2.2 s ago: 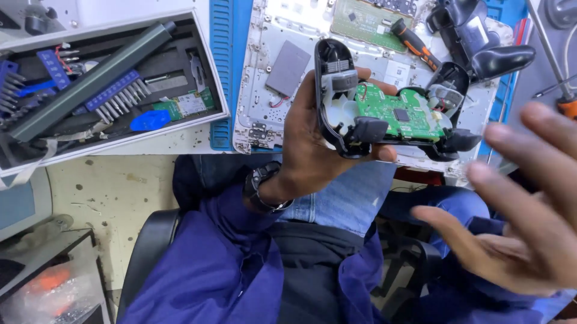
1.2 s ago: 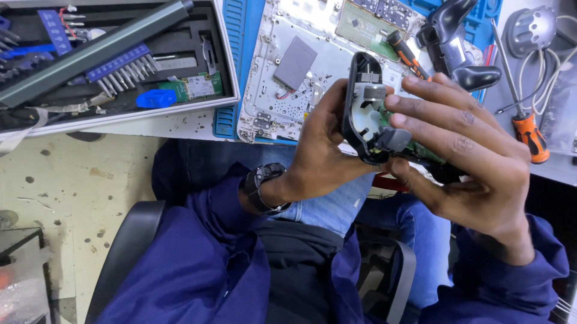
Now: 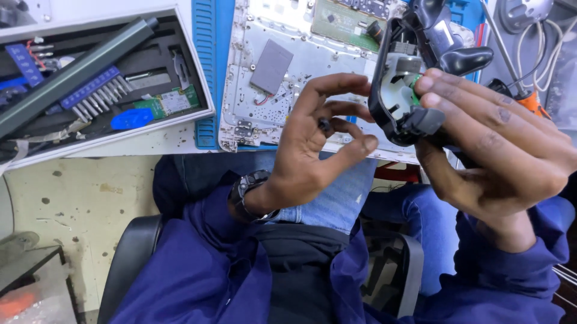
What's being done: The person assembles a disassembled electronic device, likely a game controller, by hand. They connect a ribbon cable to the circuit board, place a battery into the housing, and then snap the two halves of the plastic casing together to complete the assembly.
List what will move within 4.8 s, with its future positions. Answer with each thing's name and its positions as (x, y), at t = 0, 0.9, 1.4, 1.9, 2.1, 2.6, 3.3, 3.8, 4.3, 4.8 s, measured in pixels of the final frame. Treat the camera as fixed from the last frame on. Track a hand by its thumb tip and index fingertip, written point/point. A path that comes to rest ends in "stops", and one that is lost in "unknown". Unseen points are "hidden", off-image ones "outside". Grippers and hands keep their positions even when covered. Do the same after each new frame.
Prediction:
opened game controller with green circuit board: (422, 97) (448, 106) (437, 103) (426, 106) (418, 114) (408, 119) (406, 131) (411, 128) (433, 127) (433, 131)
small black shoulder button: (325, 126) (339, 137) (336, 127) (338, 139) (339, 147) hidden hidden (350, 152) (369, 166) (393, 172)
left hand: (376, 141)/(362, 80) (361, 141)/(348, 126) (367, 119)/(373, 108) (361, 138)/(368, 110) (360, 147)/(373, 144) (387, 144)/(400, 120) (377, 142)/(398, 134) (391, 176)/(389, 127) (389, 177)/(378, 158) (388, 174)/(407, 155)
right hand: (419, 124)/(428, 103) (443, 127)/(449, 116) (437, 121)/(440, 111) (434, 128)/(433, 113) (427, 133)/(423, 118) (422, 137)/(414, 125) (416, 154)/(416, 139) (424, 152)/(420, 135) (438, 147)/(445, 133) (438, 158)/(446, 139)

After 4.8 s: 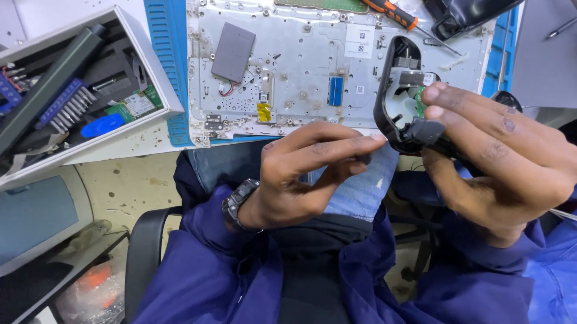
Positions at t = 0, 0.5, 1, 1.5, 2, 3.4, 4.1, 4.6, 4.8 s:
opened game controller with green circuit board: (422, 104) (417, 107) (411, 101) (402, 105) (400, 108) (391, 110) (387, 109) stops
small black shoulder button: (363, 159) (359, 163) (365, 159) (371, 156) (377, 153) (372, 152) (367, 150) stops
left hand: (364, 161)/(373, 139) (357, 163)/(367, 151) (381, 165)/(372, 157) (355, 157)/(377, 149) (385, 171)/(374, 159) (383, 165)/(346, 176) (377, 158)/(352, 164) (374, 157)/(350, 157) (373, 156)/(354, 154)
right hand: (433, 136)/(435, 114) (427, 134)/(428, 116) (417, 127)/(413, 110) (413, 133)/(404, 119) (410, 140)/(398, 121) (402, 147)/(393, 124) (402, 136)/(393, 119) (395, 134)/(391, 116) (398, 130)/(390, 116)

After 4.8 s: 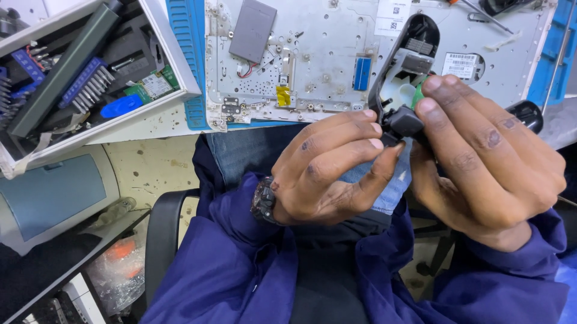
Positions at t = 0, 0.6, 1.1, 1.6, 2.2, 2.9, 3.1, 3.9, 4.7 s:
opened game controller with green circuit board: (417, 94) (413, 94) (413, 95) (408, 98) (408, 106) (400, 146) (412, 145) (417, 100) (416, 99)
small black shoulder button: (389, 140) (393, 137) (392, 138) (381, 131) (386, 141) hidden hidden hidden hidden
left hand: (397, 149)/(376, 147) (393, 139)/(383, 139) (393, 143)/(384, 143) (389, 140)/(376, 138) (385, 149)/(371, 141) (352, 177)/(376, 68) (360, 187)/(379, 61) (367, 180)/(334, 50) (370, 183)/(337, 60)
right hand: (427, 121)/(419, 104) (421, 125)/(416, 108) (419, 131)/(417, 110) (409, 121)/(416, 98) (408, 134)/(425, 104) (428, 172)/(422, 158) (443, 196)/(434, 156) (391, 191)/(431, 192) (410, 189)/(442, 187)

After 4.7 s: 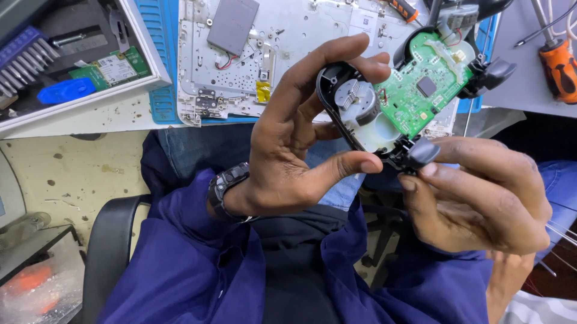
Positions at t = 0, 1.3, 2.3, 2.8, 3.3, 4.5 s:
opened game controller with green circuit board: (419, 90) (415, 93) (422, 106) (425, 115) (422, 117) (414, 125)
left hand: (383, 166)/(351, 48) (386, 169)/(357, 46) (382, 167)/(365, 48) (380, 169)/(370, 55) (375, 161)/(368, 54) (388, 177)/(391, 136)
right hand: (404, 175)/(433, 171) (431, 173)/(426, 165) (428, 173)/(463, 162) (398, 169)/(425, 162) (386, 174)/(430, 155) (392, 179)/(423, 151)

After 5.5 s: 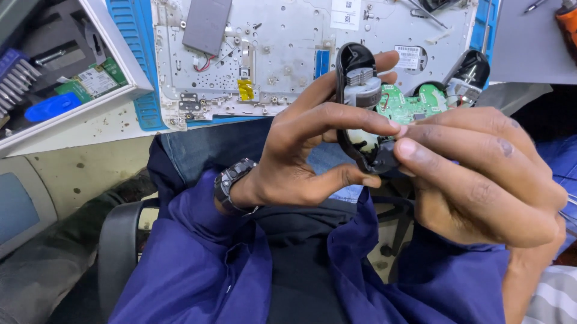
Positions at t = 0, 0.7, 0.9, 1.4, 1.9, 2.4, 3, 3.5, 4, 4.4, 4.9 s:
opened game controller with green circuit board: (410, 108) (408, 107) (409, 106) (411, 108) (411, 115) (409, 108) (408, 104) (403, 105) (360, 95) (323, 60) (362, 90)
slim black and orange screwdriver: (418, 5) (418, 5) (418, 5) (418, 5) (418, 5) (418, 5) (418, 5) (418, 5) (418, 5) (418, 5) outside
left hand: (380, 180)/(391, 128) (380, 188)/(387, 119) (381, 183)/(389, 113) (379, 171)/(389, 105) (375, 192)/(392, 122) (378, 184)/(382, 133) (381, 185)/(390, 128) (380, 174)/(384, 125) (330, 181)/(311, 119) (302, 133)/(263, 98) (339, 169)/(321, 113)
right hand: (407, 142)/(398, 145) (408, 155)/(391, 140) (410, 145)/(392, 139) (389, 150)/(394, 145) (392, 175)/(387, 172) (396, 158)/(404, 158) (406, 155)/(405, 151) (386, 166)/(411, 167) outside (490, 24)/(495, 26) (396, 37)/outside

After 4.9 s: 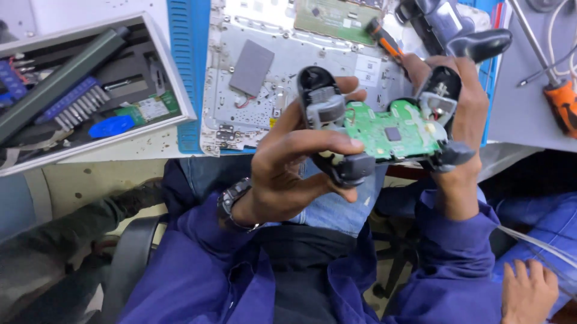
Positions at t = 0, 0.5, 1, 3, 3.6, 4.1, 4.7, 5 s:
opened game controller with green circuit board: (388, 131) (393, 141) (404, 147) (414, 151) (406, 150) (402, 147) (401, 144) (408, 152)
slim black and orange screwdriver: (389, 44) (574, 224) (482, 267) (391, 250) (405, 271) (400, 277) (407, 271) (417, 280)
left hand: (360, 195)/(352, 146) (372, 193)/(365, 150) (381, 188)/(382, 154) (388, 191)/(395, 176) (383, 197)/(387, 170) (380, 185)/(384, 168) (378, 188)/(380, 164) (383, 202)/(387, 167)
right hand: (410, 87)/(405, 57) (560, 228)/(546, 226) (478, 239)/(470, 231) (398, 229)/(401, 208) (392, 212)/(401, 211) (395, 230)/(390, 205) (394, 223)/(388, 201) (407, 219)/(397, 208)

